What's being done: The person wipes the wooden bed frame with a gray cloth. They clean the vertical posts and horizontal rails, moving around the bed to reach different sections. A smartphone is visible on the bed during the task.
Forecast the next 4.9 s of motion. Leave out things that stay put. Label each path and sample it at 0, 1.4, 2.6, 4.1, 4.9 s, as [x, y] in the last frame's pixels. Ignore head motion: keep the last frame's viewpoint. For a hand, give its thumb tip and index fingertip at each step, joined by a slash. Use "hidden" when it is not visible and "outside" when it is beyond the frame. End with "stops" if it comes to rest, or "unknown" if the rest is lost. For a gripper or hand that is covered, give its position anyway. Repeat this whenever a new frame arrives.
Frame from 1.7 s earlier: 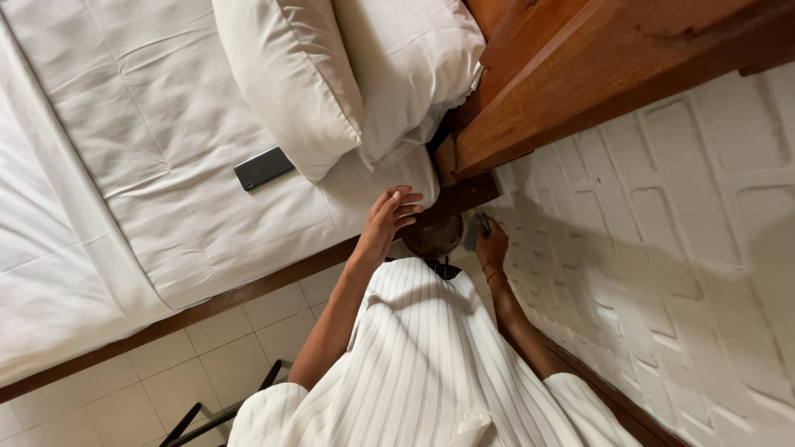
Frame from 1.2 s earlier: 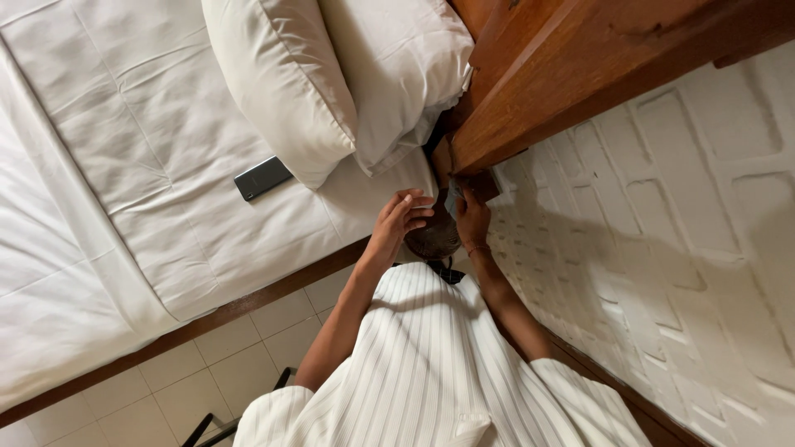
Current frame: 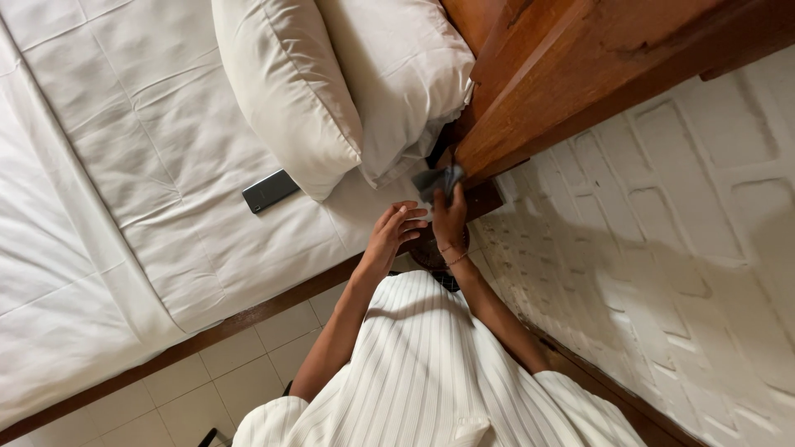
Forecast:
gray cloth: [437, 184] [445, 183] [457, 217] [481, 232] [577, 209]
left hand: [404, 208]/[416, 203] [415, 199]/[427, 197] [449, 209]/[447, 195] [475, 242]/[482, 232] [424, 212]/[461, 196]
right hand: [439, 189]/[439, 183] [452, 198]/[454, 167] [470, 223]/[480, 182] [511, 206]/[515, 191] [630, 223]/[609, 191]

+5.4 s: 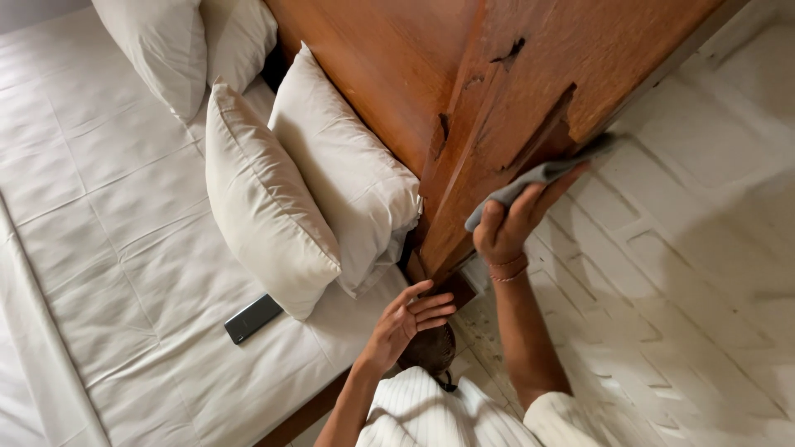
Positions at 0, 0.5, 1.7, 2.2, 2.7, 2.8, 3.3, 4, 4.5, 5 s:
gray cloth: [534, 180] [548, 174] [497, 229] [488, 265] [415, 286] [429, 286] [454, 127] [438, 142] [447, 85] [436, 123]
left hand: [405, 307]/[433, 283] [405, 305]/[435, 291] [412, 293]/[439, 280] [412, 297]/[426, 285] [419, 297]/[435, 287] [427, 296]/[426, 308] [439, 180]/[468, 110] [455, 181]/[431, 130] [454, 121]/[449, 73] [430, 146]/[436, 112]
right hand: [497, 203]/[544, 185] [528, 189]/[612, 151] [486, 222]/[537, 212] [512, 265]/[511, 240] [440, 315]/[429, 276] [457, 304]/[447, 273] [489, 291]/[489, 280] [462, 267]/[484, 257] [455, 265]/[473, 258] [447, 269]/[463, 260]

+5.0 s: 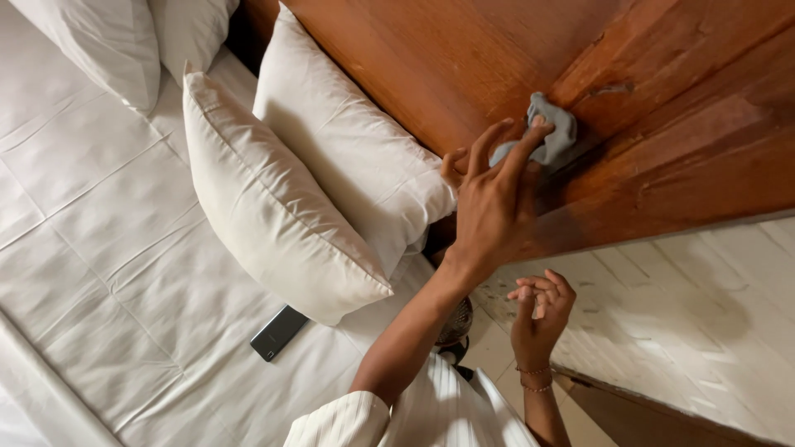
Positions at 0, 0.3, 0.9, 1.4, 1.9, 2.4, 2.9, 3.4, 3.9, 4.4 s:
gray cloth: [544, 139] [604, 166] [590, 210] [687, 163] [644, 159] [492, 233] [466, 244] [472, 276] [462, 297] [409, 356]
left hand: [532, 167]/[547, 126] [596, 225]/[612, 150] [583, 297]/[605, 213] [767, 310]/outside [724, 266]/[699, 162] [519, 271]/[490, 217] [481, 256]/[465, 227] [439, 245]/[448, 252] [459, 280]/[459, 276] [376, 324]/[390, 323]
right hand: [529, 288]/[544, 275] [531, 302]/[558, 272] [540, 295]/[544, 277] [559, 283]/[577, 270] [567, 291]/[578, 281] [561, 274]/[572, 264] [532, 282]/[543, 271] [531, 298]/[537, 286] [485, 298]/[484, 293] [399, 319]/[403, 313]

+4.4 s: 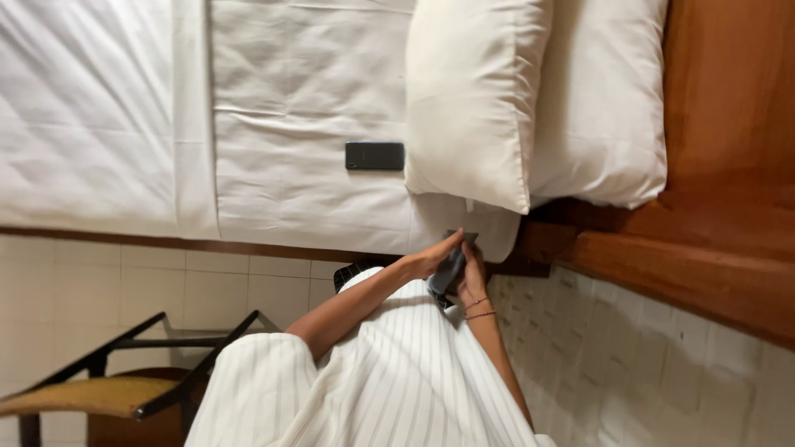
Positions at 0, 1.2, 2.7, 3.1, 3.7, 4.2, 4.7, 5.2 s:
gray cloth: [450, 267] [339, 344] [45, 351] [3, 335] outside outside outside outside
black smartphone: [374, 156] [374, 156] hidden [217, 139] outside outside outside outside
left hand: [470, 220]/[464, 231] [332, 352]/[333, 348] [34, 361]/[43, 354] outside/[0, 337] outside outside outside outside
right hand: [464, 236]/[466, 235] [366, 319]/[364, 312] unknown

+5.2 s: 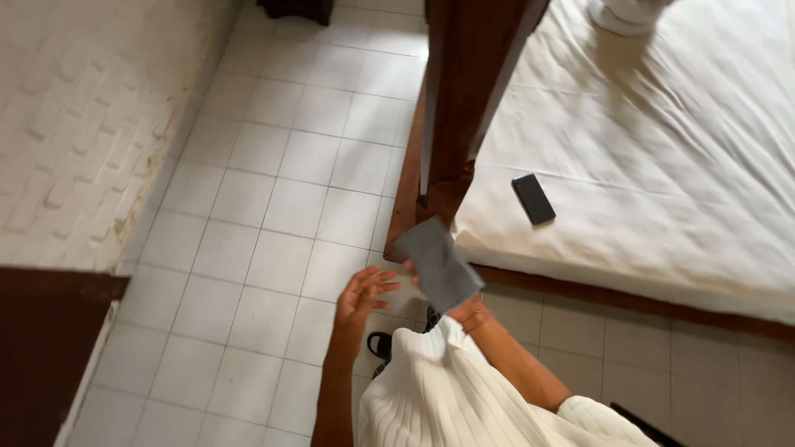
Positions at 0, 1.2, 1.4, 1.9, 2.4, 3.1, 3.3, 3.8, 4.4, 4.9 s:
gray cloth: [437, 263] [478, 164] [503, 114] [482, 157] [473, 171] [481, 179] [482, 178] [485, 171] stops
left hand: [372, 287]/[379, 267] [446, 191]/[440, 176] [472, 179]/[447, 151] [469, 181]/[440, 158] [472, 181]/[443, 162] [498, 179]/[450, 155] [495, 185]/[449, 160] [501, 181]/[450, 155] stops
right hand: [451, 228]/[451, 221] [476, 177]/[492, 143] [495, 140]/[519, 86] [492, 123]/[471, 98] [480, 153]/[461, 138] [483, 178]/[483, 159] [486, 174]/[480, 167] [492, 156]/[485, 158] stops

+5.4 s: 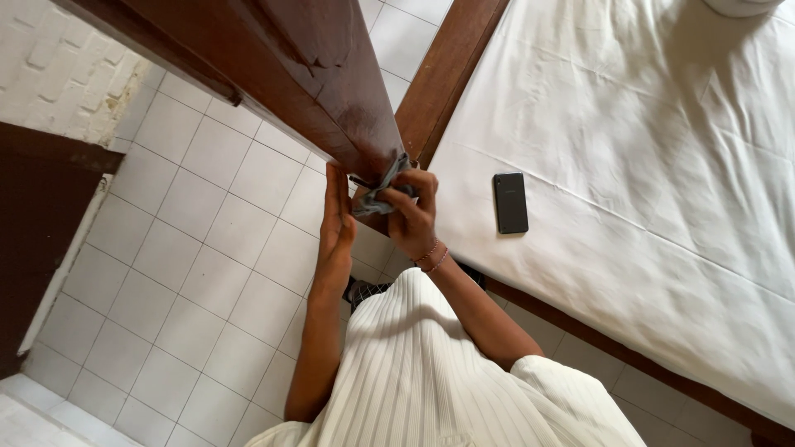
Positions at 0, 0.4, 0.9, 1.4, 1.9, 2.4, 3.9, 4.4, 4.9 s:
gray cloth: [385, 189] [398, 177] [408, 179] [421, 175] [415, 178] [417, 201] [385, 203] [367, 196] [356, 197]
left hand: [350, 216]/[331, 161] [348, 220]/[330, 162] [346, 218]/[330, 162] [345, 218]/[330, 164] [358, 216]/[332, 163] [356, 214]/[331, 163] [293, 198]/[322, 177] [339, 225]/[346, 203] [337, 235]/[344, 214]
right hand: [397, 195]/[380, 194] [411, 170]/[401, 159] [417, 169]/[413, 160] [423, 156]/[416, 154] [419, 173]/[416, 155] [423, 191]/[418, 179] [390, 209]/[392, 183] [362, 206]/[362, 188] [354, 207]/[350, 192]

